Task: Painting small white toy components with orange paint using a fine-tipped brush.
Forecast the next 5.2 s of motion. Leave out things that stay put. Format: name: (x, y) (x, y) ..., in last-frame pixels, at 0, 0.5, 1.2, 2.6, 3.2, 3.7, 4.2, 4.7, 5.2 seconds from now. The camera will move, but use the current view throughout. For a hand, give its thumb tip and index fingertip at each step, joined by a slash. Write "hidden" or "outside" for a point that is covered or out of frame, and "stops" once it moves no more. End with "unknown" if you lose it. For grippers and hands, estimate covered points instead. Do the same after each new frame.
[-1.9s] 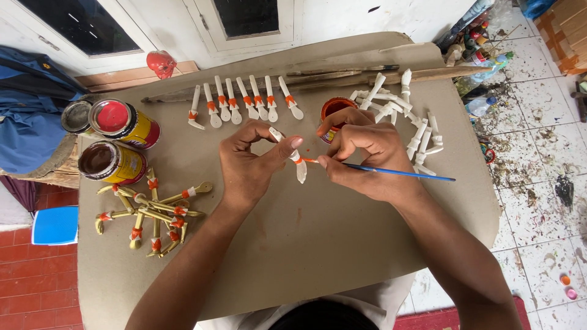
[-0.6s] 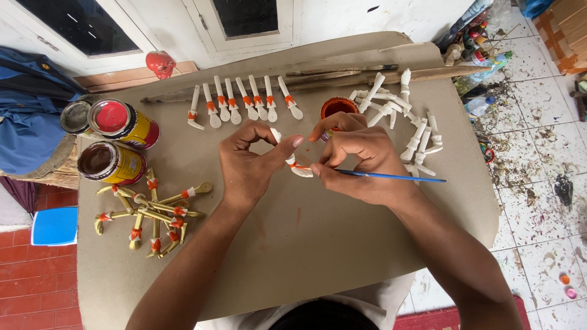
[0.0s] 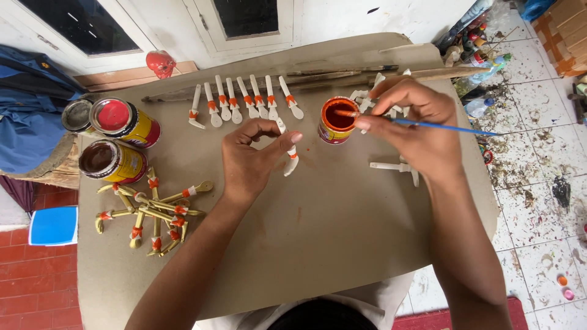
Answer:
blue-handled fine paintbrush: (415, 123) (379, 101) (419, 77) (368, 160) (369, 158) (369, 157) (374, 153) stops
left hand: (298, 134)/(282, 137) (296, 132)/(283, 135) (297, 135)/(283, 137) (300, 141)/(276, 144) (300, 142)/(277, 144) (300, 143)/(279, 144) stops
right hand: (360, 122)/(376, 116) (339, 107)/(353, 115) (388, 68)/(381, 97) (311, 170)/(329, 171) (314, 166)/(330, 168) (314, 164)/(331, 167) (318, 160)/(333, 164) (323, 159)/(339, 162) (321, 161)/(338, 164)

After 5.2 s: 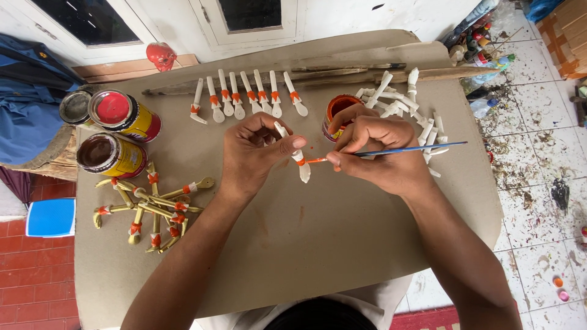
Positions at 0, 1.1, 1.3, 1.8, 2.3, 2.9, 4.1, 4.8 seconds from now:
blue-handled fine paintbrush: (386, 151) (389, 149) (389, 148) (391, 149) (389, 149) (393, 148) (389, 168) (369, 173)
left hand: (308, 145)/(290, 142) (306, 140)/(293, 134) (305, 139)/(293, 134) (305, 140)/(295, 131) (305, 139)/(297, 131) (307, 141)/(301, 130) (304, 143)/(278, 142) (303, 133)/(276, 141)
right hand: (328, 160)/(345, 163) (332, 155)/(348, 161) (332, 155)/(350, 160) (333, 156)/(349, 162) (330, 156)/(346, 161) (334, 153)/(351, 159) (324, 167)/(344, 172) (311, 165)/(326, 173)

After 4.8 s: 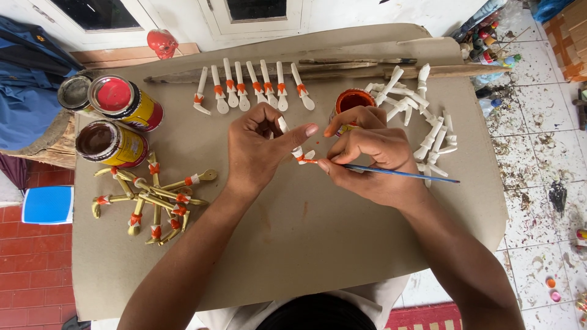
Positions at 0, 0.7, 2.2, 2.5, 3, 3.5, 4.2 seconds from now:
blue-handled fine paintbrush: (381, 171) (381, 174) (386, 170) (388, 168) (388, 166) (390, 163) (391, 161)

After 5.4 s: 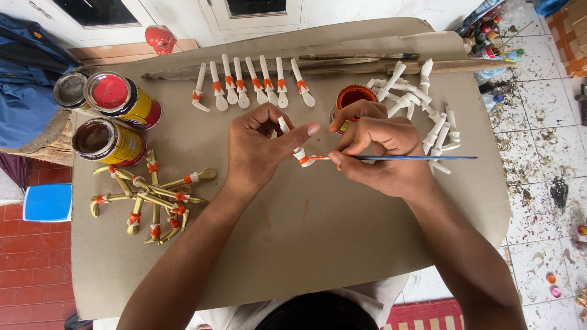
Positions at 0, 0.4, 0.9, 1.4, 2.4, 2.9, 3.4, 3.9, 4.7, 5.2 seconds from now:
blue-handled fine paintbrush: (393, 158) (395, 156) (392, 164) (387, 165) (388, 165) (387, 167) (388, 168) (380, 170) stops
left hand: (314, 128)/(292, 136) (315, 127)/(293, 135) (314, 127)/(289, 136) (313, 124)/(286, 136) (313, 125)/(288, 137) (314, 124)/(289, 136) (313, 123)/(285, 136) (311, 122)/(280, 138) stops
right hand: (329, 156)/(346, 164) (331, 157)/(348, 162) (325, 160)/(344, 167) (324, 156)/(340, 167) (325, 156)/(340, 166) (322, 158)/(338, 167) (323, 157)/(339, 169) (318, 159)/(334, 171) (320, 157)/(336, 168) (322, 155)/(337, 166)

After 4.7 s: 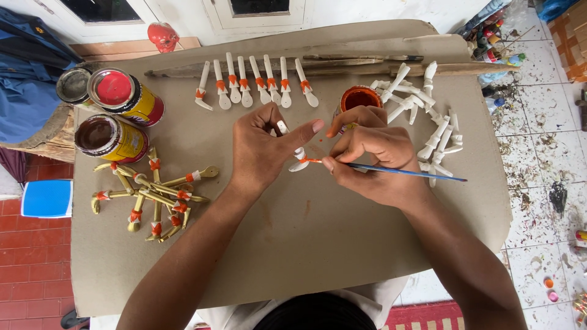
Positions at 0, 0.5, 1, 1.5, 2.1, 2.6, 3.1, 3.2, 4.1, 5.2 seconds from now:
blue-handled fine paintbrush: (386, 170) (387, 168) (390, 168) (388, 168) (396, 163) (407, 161) (410, 161) (410, 162) (465, 99) (391, 87)
white toy limb with orange band: (298, 151) (298, 151) (298, 151) (298, 149) (302, 149) (304, 150) (308, 152) (309, 152) (301, 139) (300, 124)
left hand: (315, 122)/(284, 138) (315, 122)/(284, 137) (316, 122)/(284, 139) (315, 122)/(284, 138) (318, 126)/(291, 139) (318, 130)/(297, 138) (321, 135)/(302, 136) (322, 134)/(302, 136) (312, 128)/(304, 122) (304, 116)/(296, 109)
right hand: (324, 157)/(340, 168) (326, 155)/(341, 166) (328, 157)/(344, 167) (326, 158)/(342, 169) (333, 154)/(349, 163) (341, 152)/(360, 161) (343, 156)/(364, 166) (342, 157)/(364, 167) (423, 87)/(409, 90) (364, 88)/(373, 101)

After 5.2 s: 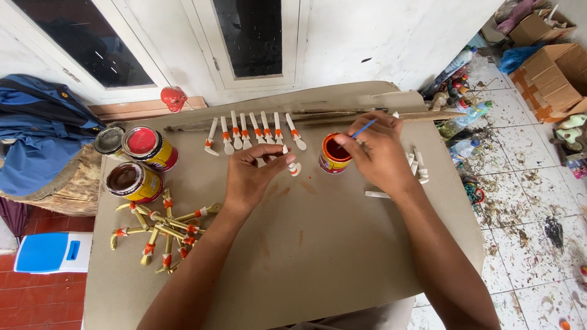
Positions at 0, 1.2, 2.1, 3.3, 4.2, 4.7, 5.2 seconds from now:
blue-handled fine paintbrush: (359, 133) (396, 136) (399, 135) (379, 140) (395, 147) (374, 181) (370, 188)
white toy limb with orange band: (291, 163) (294, 169) (295, 172) (297, 173) stops
left hand: (294, 157)/(287, 152) (296, 161)/(291, 156) (299, 162)/(295, 158) (301, 163)/(296, 160) (300, 164)/(295, 164) stops
right hand: (338, 135)/(346, 144) (360, 137)/(373, 137) (363, 137)/(373, 136) (355, 147)/(362, 145) (352, 164)/(356, 154) (330, 189)/(340, 185) (325, 189)/(337, 191)

